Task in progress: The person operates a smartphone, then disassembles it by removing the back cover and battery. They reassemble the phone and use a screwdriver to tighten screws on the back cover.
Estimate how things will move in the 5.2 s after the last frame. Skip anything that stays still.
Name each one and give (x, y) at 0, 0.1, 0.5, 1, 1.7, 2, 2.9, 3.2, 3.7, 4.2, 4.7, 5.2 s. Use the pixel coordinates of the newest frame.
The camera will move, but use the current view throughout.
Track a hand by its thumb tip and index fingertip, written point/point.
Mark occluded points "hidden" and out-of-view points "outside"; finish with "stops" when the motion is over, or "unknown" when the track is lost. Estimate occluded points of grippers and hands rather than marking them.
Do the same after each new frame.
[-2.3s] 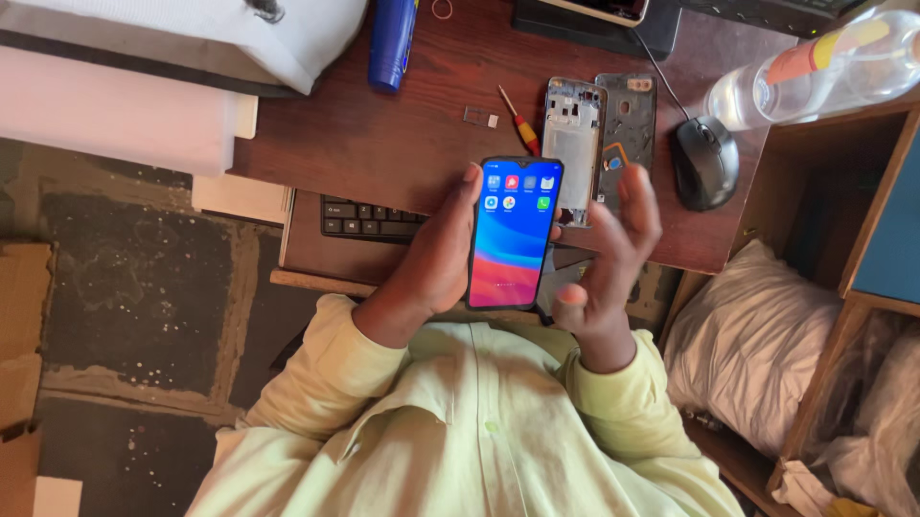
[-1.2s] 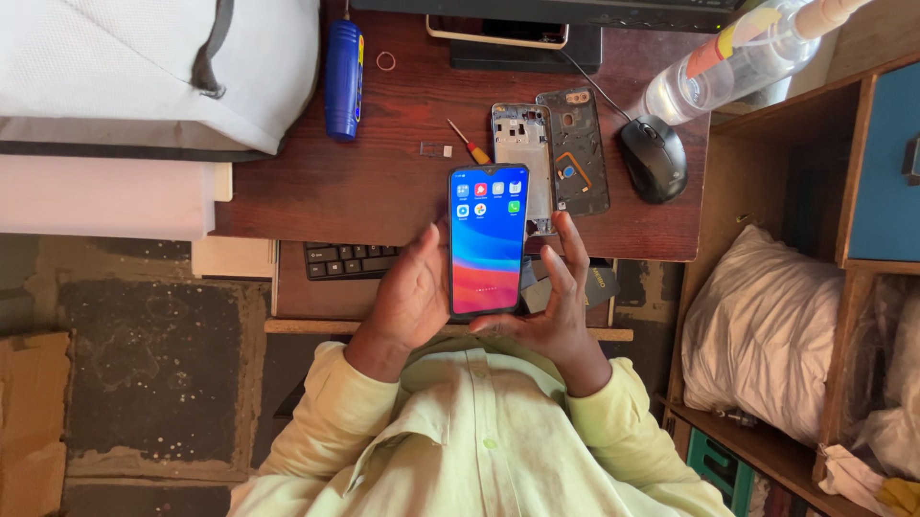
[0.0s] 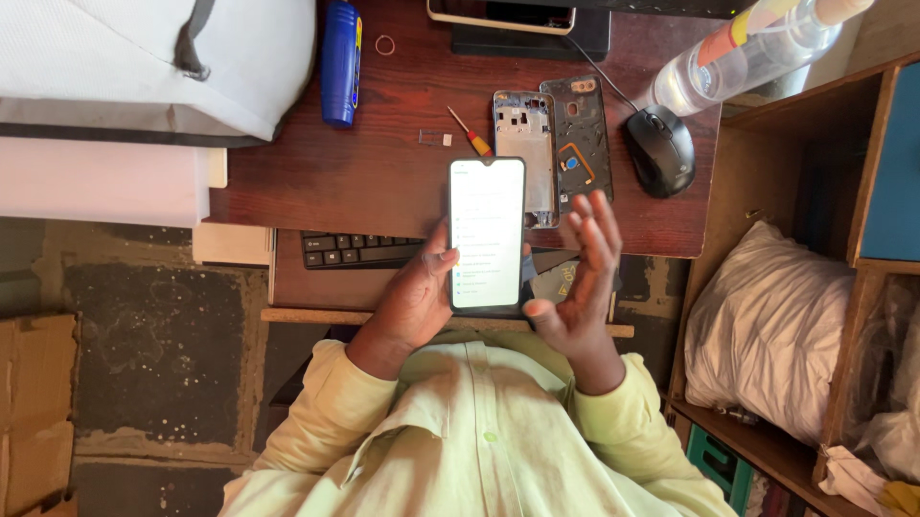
Oppo smartphone with exposed battery: (486, 236) (484, 231) (493, 226) (486, 213) (486, 212) (488, 213) (496, 218) (497, 219) (497, 220) (513, 233) (522, 228) (520, 229)
left hand: (456, 249)/(492, 204) (455, 251)/(488, 202) (457, 286)/(484, 203) (452, 284)/(480, 198) (456, 286)/(478, 198) (461, 290)/(479, 198) (462, 302)/(483, 207) (468, 297)/(482, 208) (469, 296)/(483, 207) (485, 321)/(489, 220) (507, 324)/(496, 216) (514, 314)/(478, 211)
right hand: (531, 309)/(592, 215) (500, 321)/(568, 228) (503, 338)/(515, 261) (511, 284)/(557, 226) (529, 286)/(550, 230) (517, 289)/(525, 247) (524, 279)/(521, 224) (523, 287)/(523, 229) (498, 312)/(556, 218) (609, 212)/(529, 192) (600, 203)/(536, 181) (592, 210)/(542, 164)

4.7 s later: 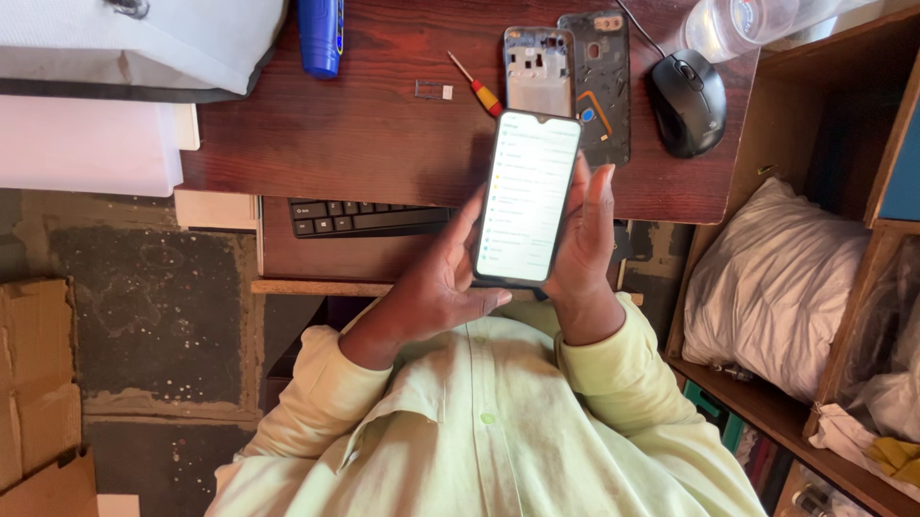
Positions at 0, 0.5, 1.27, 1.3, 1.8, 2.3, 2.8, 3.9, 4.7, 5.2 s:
left hand: (508, 303)/(497, 183) (516, 292)/(477, 179) (520, 276)/(463, 174) (520, 277)/(463, 174) (529, 281)/(467, 173) (522, 280)/(462, 171) (528, 281)/(462, 175) (527, 276)/(462, 172) (526, 275)/(456, 168) (525, 274)/(454, 166)
right hand: (616, 170)/(544, 143) (608, 180)/(550, 123) (534, 228)/(544, 157) (535, 228)/(544, 158) (514, 222)/(550, 159) (539, 215)/(549, 160) (514, 215)/(544, 158) (512, 201)/(538, 166) (530, 219)/(544, 153) (529, 228)/(544, 154)

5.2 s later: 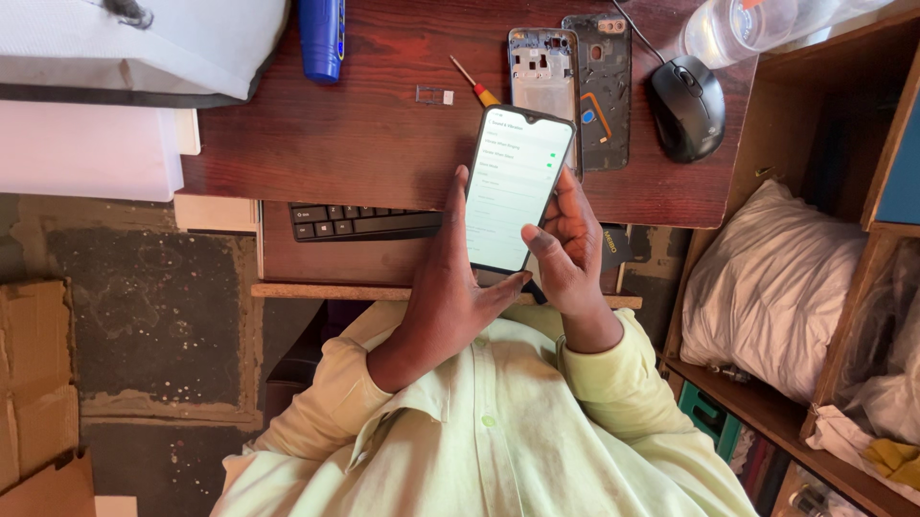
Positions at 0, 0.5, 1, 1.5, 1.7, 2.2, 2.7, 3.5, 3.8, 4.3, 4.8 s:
Oppo smartphone with exposed battery: (515, 188) (509, 190) (507, 190) (486, 195) (463, 200) (447, 190) (441, 168) (436, 131) (442, 129) (469, 148) (494, 174)
blue phone mid-frame housing: (545, 98) (545, 98) (545, 98) (545, 98) (545, 98) (545, 98) (549, 104) (566, 116) (553, 90) (553, 119) (524, 82)
left hand: (526, 276)/(454, 168) (521, 278)/(446, 169) (521, 277)/(445, 170) (523, 276)/(434, 170) (503, 272)/(450, 182) (462, 238)/(454, 165) (395, 192)/(477, 136) (373, 146)/(481, 110) (378, 150)/(490, 113) (394, 203)/(533, 127) (429, 237)/(560, 141)
right hand: (530, 230)/(545, 156) (526, 232)/(538, 156) (526, 233)/(537, 154) (521, 242)/(509, 165) (510, 261)/(483, 174) (520, 241)/(541, 179) (517, 198)/(533, 168) (625, 186)/(625, 177) (576, 176)/(591, 169) (560, 200)/(575, 173) (551, 267)/(566, 193)

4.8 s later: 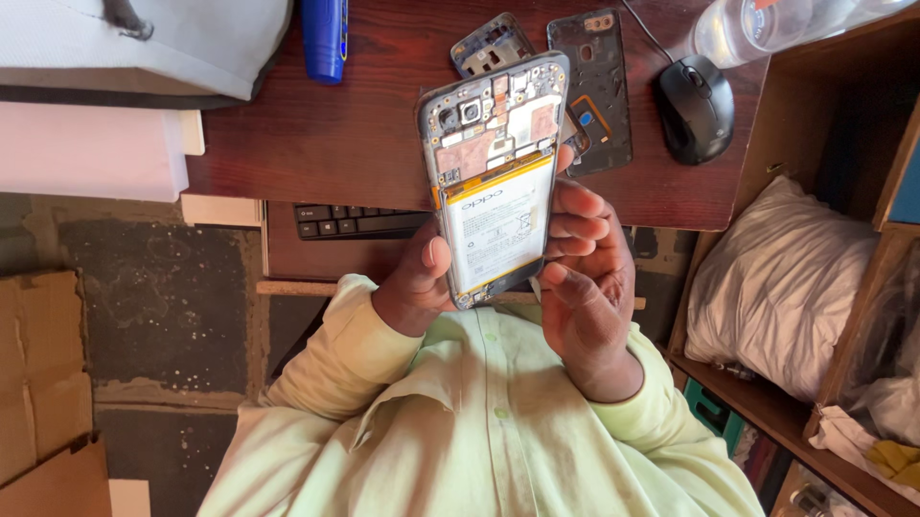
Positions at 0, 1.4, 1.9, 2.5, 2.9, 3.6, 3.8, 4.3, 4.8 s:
Oppo smartphone with exposed battery: (494, 184) (462, 194) (458, 197) (464, 193) (461, 188) (448, 196) stops
left hand: (428, 250)/(564, 148) (502, 231)/(511, 157) (505, 229)/(510, 166) (514, 223)/(523, 159) (509, 211)/(519, 151) (507, 219)/(502, 152) stops
right hand: (554, 274)/(570, 199) (562, 251)/(557, 233) (581, 239)/(574, 229) (564, 243)/(568, 234) (553, 251)/(555, 233) (562, 238)/(563, 212) (560, 238)/(563, 211) (559, 235)/(560, 212) (554, 227)/(556, 210)

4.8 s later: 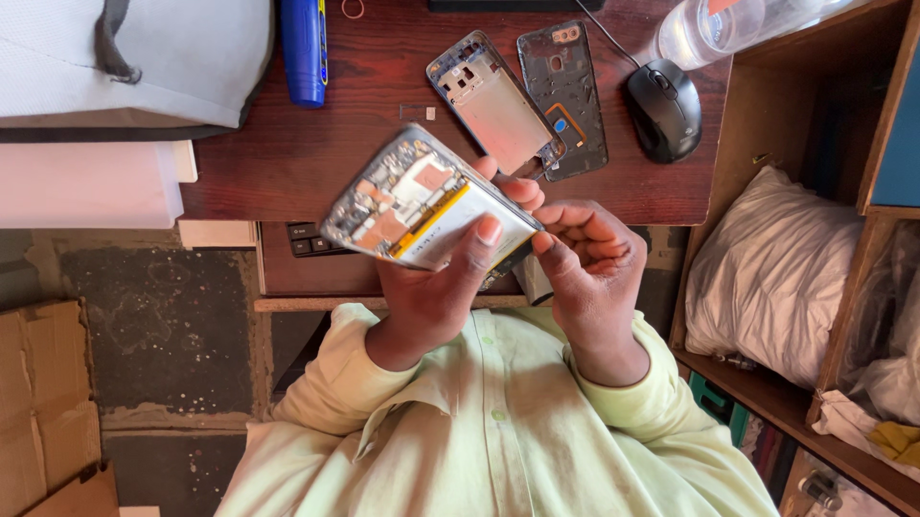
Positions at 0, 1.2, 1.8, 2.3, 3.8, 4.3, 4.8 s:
Oppo smartphone with exposed battery: (431, 207) (428, 208) (431, 207) (441, 211) (439, 193) (432, 191) (446, 193)
left hand: (487, 229)/(479, 162) (481, 224)/(468, 162) (483, 226)/(469, 161) (498, 230)/(485, 167) (491, 210)/(478, 152) (480, 207)/(469, 150) (495, 209)/(482, 152)
right hand: (537, 234)/(539, 217) (534, 235)/(532, 211) (536, 242)/(535, 217) (532, 233)/(530, 212) (524, 233)/(531, 202) stops

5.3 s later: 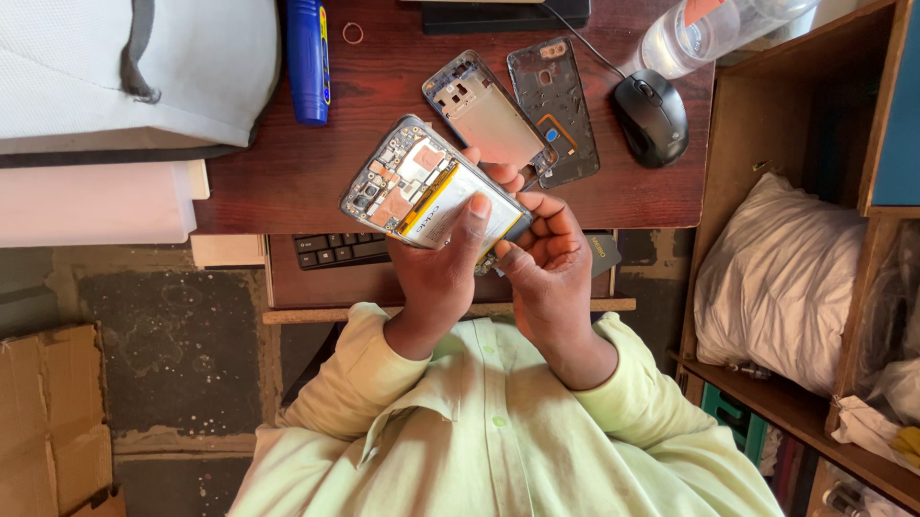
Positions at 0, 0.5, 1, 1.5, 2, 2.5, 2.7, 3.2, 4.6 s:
Oppo smartphone with exposed battery: (437, 194) (430, 193) (426, 190) (396, 195) (378, 209) (436, 184) (424, 193) (449, 188) (451, 207)
blue phone mid-frame housing: (489, 116) (489, 116) (489, 116) (489, 116) (492, 112) (514, 147) (481, 172) (462, 194) (455, 207)
left hand: (479, 204)/(466, 153) (470, 198)/(456, 151) (465, 193)/(455, 149) (424, 199)/(420, 154) (329, 195)/(387, 171) (363, 168)/(437, 132) (371, 164)/(443, 136) (367, 162)/(466, 137) (377, 158)/(456, 145)
right hand: (500, 246)/(519, 200) (484, 266)/(515, 200) (488, 280)/(514, 198) (524, 231)/(551, 194) (503, 181)/(513, 165) (567, 229)/(556, 223) (548, 238)/(535, 235) (535, 244)/(518, 243) (517, 253)/(507, 238)

